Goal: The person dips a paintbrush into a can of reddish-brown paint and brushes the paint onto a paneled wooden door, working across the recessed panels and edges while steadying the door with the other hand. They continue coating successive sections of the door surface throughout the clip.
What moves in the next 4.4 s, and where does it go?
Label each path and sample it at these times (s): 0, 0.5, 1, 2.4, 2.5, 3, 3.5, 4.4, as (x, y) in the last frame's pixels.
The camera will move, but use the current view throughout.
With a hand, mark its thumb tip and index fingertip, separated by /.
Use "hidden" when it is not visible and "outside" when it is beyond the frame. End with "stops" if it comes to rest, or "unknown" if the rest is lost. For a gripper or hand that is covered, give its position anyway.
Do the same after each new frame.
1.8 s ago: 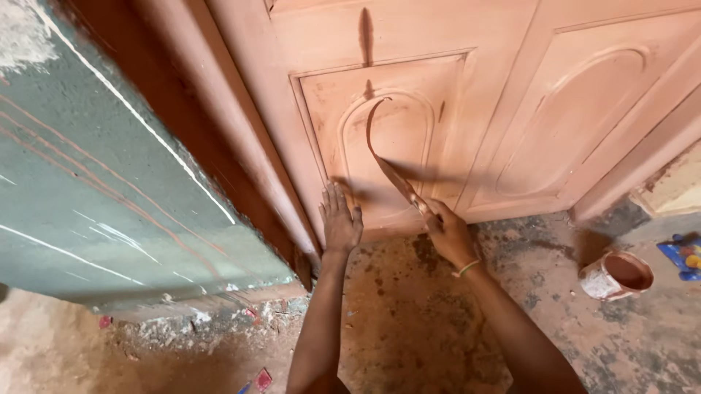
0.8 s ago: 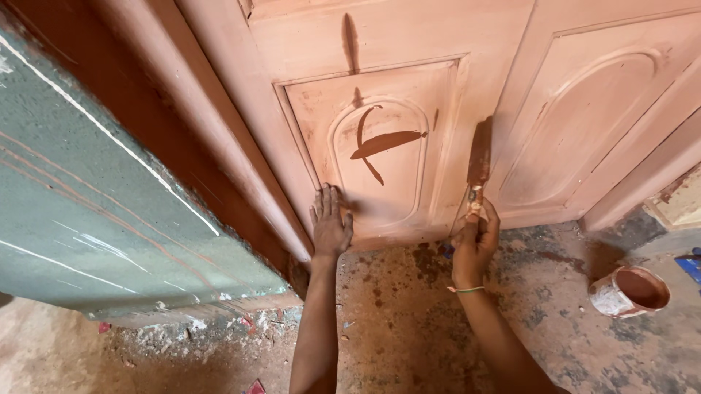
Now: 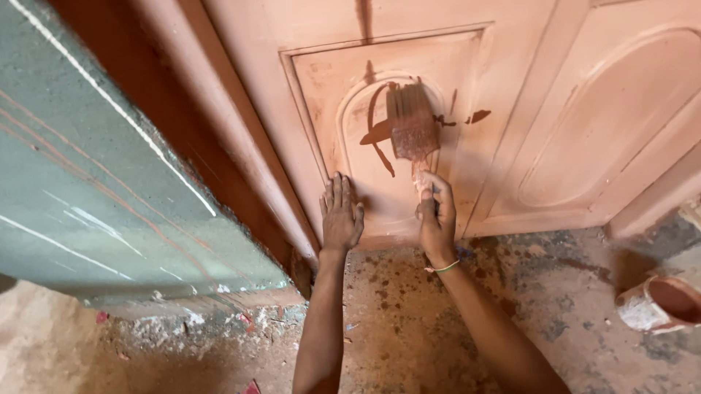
wide paintbrush: (416, 142) (407, 222) (397, 182) (384, 197) (382, 221) (401, 186) (417, 217) (443, 180)
left hand: (360, 202)/(343, 176) (365, 212)/(348, 187) (363, 209)/(347, 185) (355, 220)/(339, 196) (357, 220)/(341, 197) (362, 215)/(347, 190) (378, 214)/(363, 188) (384, 215)/(370, 188)
right hand: (422, 194)/(423, 176) (413, 252)/(414, 234) (414, 216)/(411, 190) (391, 239)/(395, 213) (390, 253)/(392, 231) (417, 219)/(415, 198) (423, 252)/(428, 229) (452, 223)/(455, 196)

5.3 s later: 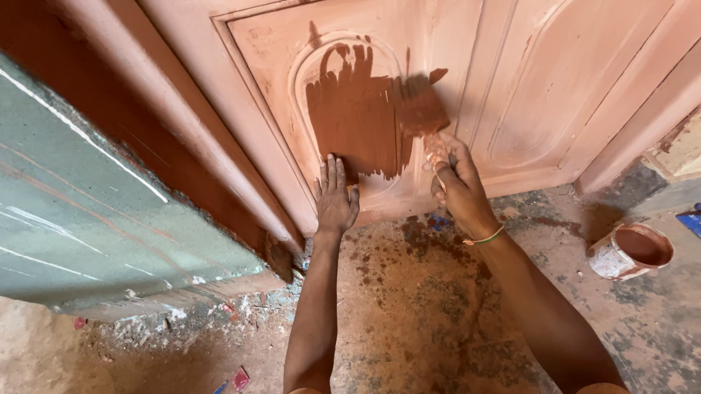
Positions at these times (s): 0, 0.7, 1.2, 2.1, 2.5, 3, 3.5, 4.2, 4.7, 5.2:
wide paintbrush: (424, 118) (425, 203) (458, 102) (459, 159) (462, 105) (455, 210) (337, 211) (419, 208) (338, 226) (416, 209)
left hand: (355, 183)/(338, 157) (360, 184)/(342, 158) (369, 184)/(352, 156) (369, 185)/(351, 159) (362, 190)/(344, 164) (349, 193)/(331, 168) (331, 196)/(310, 171) (332, 198)/(313, 175) (332, 198)/(314, 173) (337, 195)/(318, 170)
right hand: (440, 164)/(439, 133) (426, 213)/(420, 214) (469, 159)/(472, 122) (468, 179)/(463, 167) (472, 152)/(475, 125) (444, 223)/(457, 208) (341, 247)/(345, 221) (402, 231)/(419, 209) (346, 257)/(346, 235) (399, 230)/(413, 211)

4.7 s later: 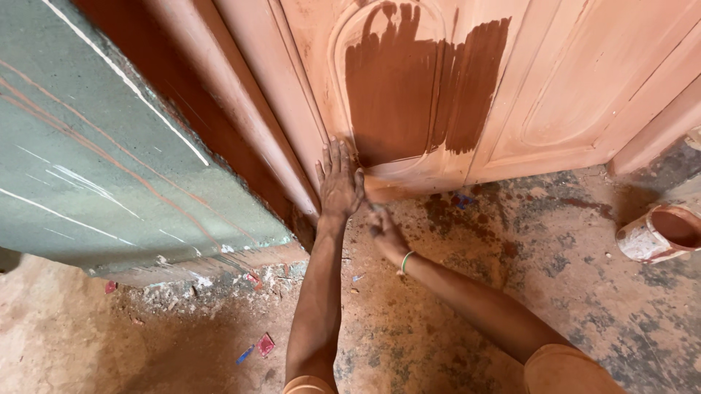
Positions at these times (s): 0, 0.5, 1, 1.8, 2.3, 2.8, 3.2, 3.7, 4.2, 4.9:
wide paintbrush: (364, 195) (444, 180) (389, 192) (382, 163) (340, 56) (346, 143) (349, 192) (312, 88) (350, 208) (319, 80)
left hand: (360, 166)/(341, 140) (365, 163)/(346, 137) (368, 167)/(348, 140) (355, 127)/(334, 91) (325, 119)/(298, 82) (314, 140)/(291, 102) (315, 151)/(294, 112) (297, 154)/(273, 115) (292, 153)/(266, 112) (300, 157)/(278, 114)
right hand: (371, 226)/(371, 205) (425, 201)/(440, 182) (389, 216)/(388, 207) (402, 200)/(397, 181) (359, 126)/(355, 98) (359, 187)/(352, 168) (356, 201)/(352, 198) (330, 149)/(321, 127) (366, 235)/(355, 220) (333, 136)/(324, 115)

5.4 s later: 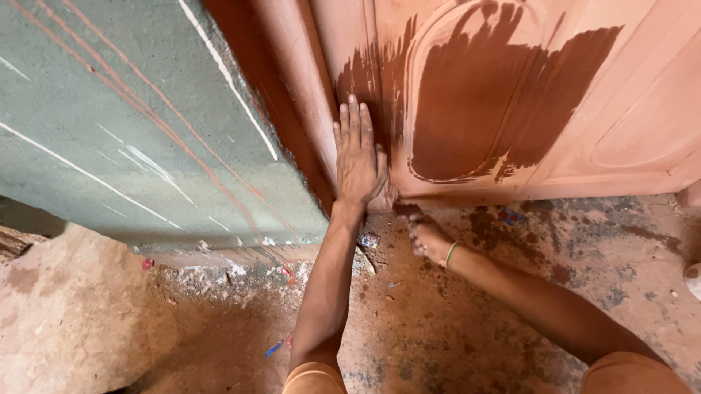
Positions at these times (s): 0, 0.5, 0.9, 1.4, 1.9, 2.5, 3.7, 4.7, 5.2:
wide paintbrush: (409, 211) (430, 81) (413, 177) (416, 124) (410, 178) (428, 104) (395, 119) (438, 97) (434, 193)
left hand: (376, 148)/(360, 102) (381, 154)/(369, 106) (384, 152)/(371, 103) (385, 158)/(372, 109) (384, 157)/(371, 107) (383, 158)/(370, 109) (370, 143)/(351, 94) (386, 150)/(372, 106) (399, 153)/(387, 114)
right hand: (408, 227)/(405, 218) (434, 148)/(431, 118) (420, 221)/(413, 198) (431, 164)/(422, 140) (417, 197)/(418, 192) (443, 150)/(438, 132) (395, 169)/(403, 143) (453, 141)/(451, 119) (435, 227)/(441, 198)

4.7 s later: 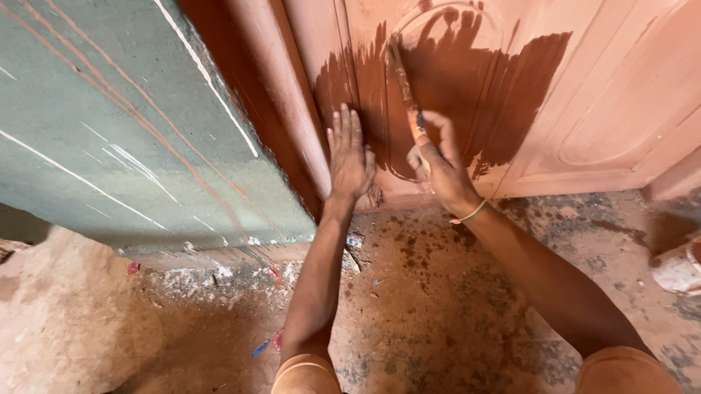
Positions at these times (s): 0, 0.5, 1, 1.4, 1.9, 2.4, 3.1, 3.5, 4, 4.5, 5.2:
wide paintbrush: (409, 98) (413, 192) (414, 106) (391, 153) (396, 171) (421, 106) (410, 148) (418, 91) (407, 190) (409, 110) (409, 190)
left hand: (365, 149)/(350, 107) (378, 153)/(365, 115) (378, 158)/(367, 117) (368, 158)/(355, 119) (366, 160)/(353, 118) (373, 160)/(362, 118) (378, 157)/(368, 116) (376, 161)/(367, 117) (365, 161)/(375, 111) (350, 162)/(360, 117) (386, 153)/(370, 112)
right hand: (424, 139)/(422, 119) (415, 224)/(420, 196) (424, 157)/(421, 127) (396, 198)/(393, 170) (401, 194)/(402, 168) (421, 157)/(426, 125) (416, 177)/(415, 153) (419, 154)/(424, 116) (408, 219)/(406, 204) (421, 157)/(421, 124) (411, 228)/(414, 197)

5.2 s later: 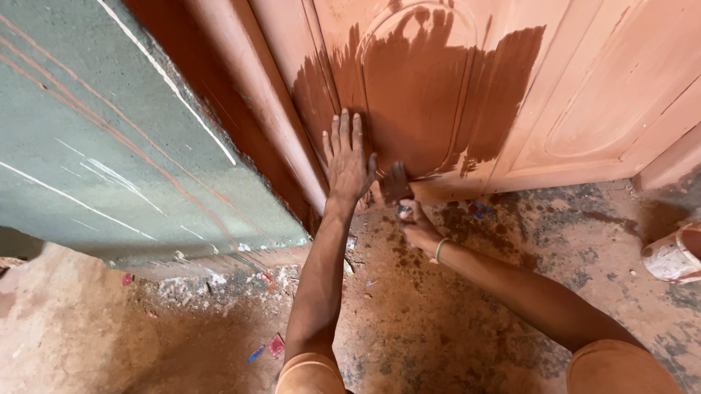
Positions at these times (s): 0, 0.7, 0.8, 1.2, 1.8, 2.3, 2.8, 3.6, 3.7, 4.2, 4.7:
wide paintbrush: (396, 189) (403, 97) (401, 118) (403, 188) (410, 109) (402, 190) (379, 85) (357, 138) (349, 116) (340, 141) (353, 161)
left hand: (371, 154)/(352, 113) (367, 148)/(345, 119) (366, 147)/(345, 117) (367, 146)/(347, 116) (365, 151)/(346, 122) (367, 151)/(349, 120) (363, 155)/(345, 123) (348, 143)/(327, 110) (341, 136)/(317, 104) (322, 150)/(298, 116) unknown
right hand: (400, 227)/(402, 196) (403, 153)/(408, 117) (401, 170)/(405, 135) (405, 205)/(401, 193) (408, 162)/(412, 128) (408, 218)/(409, 188) (392, 145)/(390, 117) (365, 166)/(359, 148) (367, 153)/(360, 130) (352, 190)/(343, 162) (351, 169)/(347, 164)

